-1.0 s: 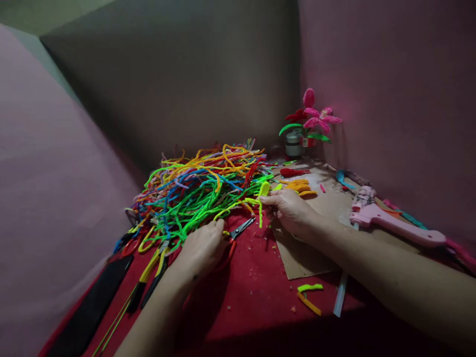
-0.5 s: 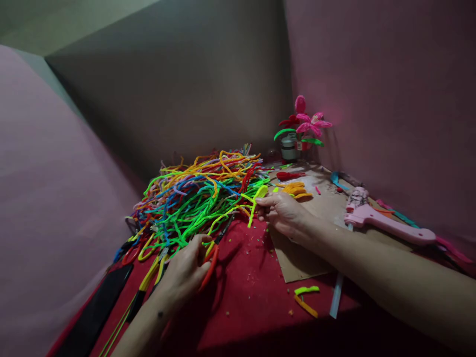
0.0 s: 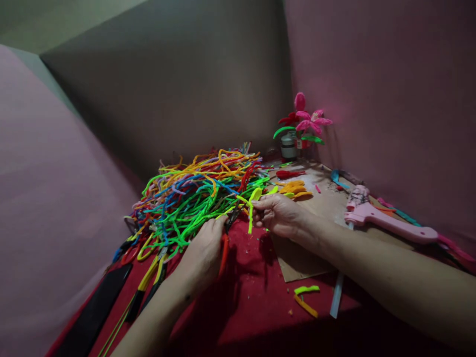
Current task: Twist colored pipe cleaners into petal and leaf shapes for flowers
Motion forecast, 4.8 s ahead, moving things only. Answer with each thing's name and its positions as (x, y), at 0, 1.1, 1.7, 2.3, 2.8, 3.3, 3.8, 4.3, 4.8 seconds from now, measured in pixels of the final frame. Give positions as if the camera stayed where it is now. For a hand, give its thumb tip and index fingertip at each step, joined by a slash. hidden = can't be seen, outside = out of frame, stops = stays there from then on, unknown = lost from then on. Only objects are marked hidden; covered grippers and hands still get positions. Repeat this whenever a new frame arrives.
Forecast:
neon yellow pipe cleaner petal: (254, 201) (254, 211) (248, 211) (243, 222) (243, 226) (260, 198) (270, 195) stops
right hand: (251, 206)/(254, 205) (254, 218)/(255, 215) (246, 217)/(245, 218) (240, 217)/(244, 231) (242, 217)/(243, 231) (234, 275)/(246, 278) (238, 273)/(247, 274) (238, 275)/(240, 277) (238, 274)/(245, 277)

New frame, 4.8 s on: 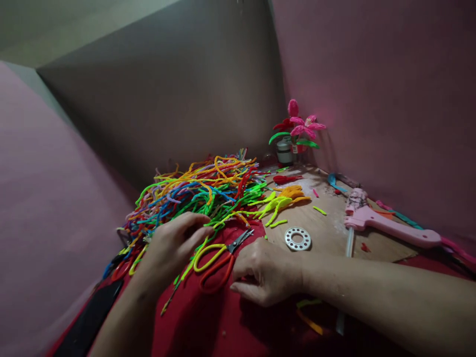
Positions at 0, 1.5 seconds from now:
long neon yellow pipe cleaner: (195, 258) (252, 220)
right hand: (236, 289)/(243, 292) (275, 171)/(271, 175)

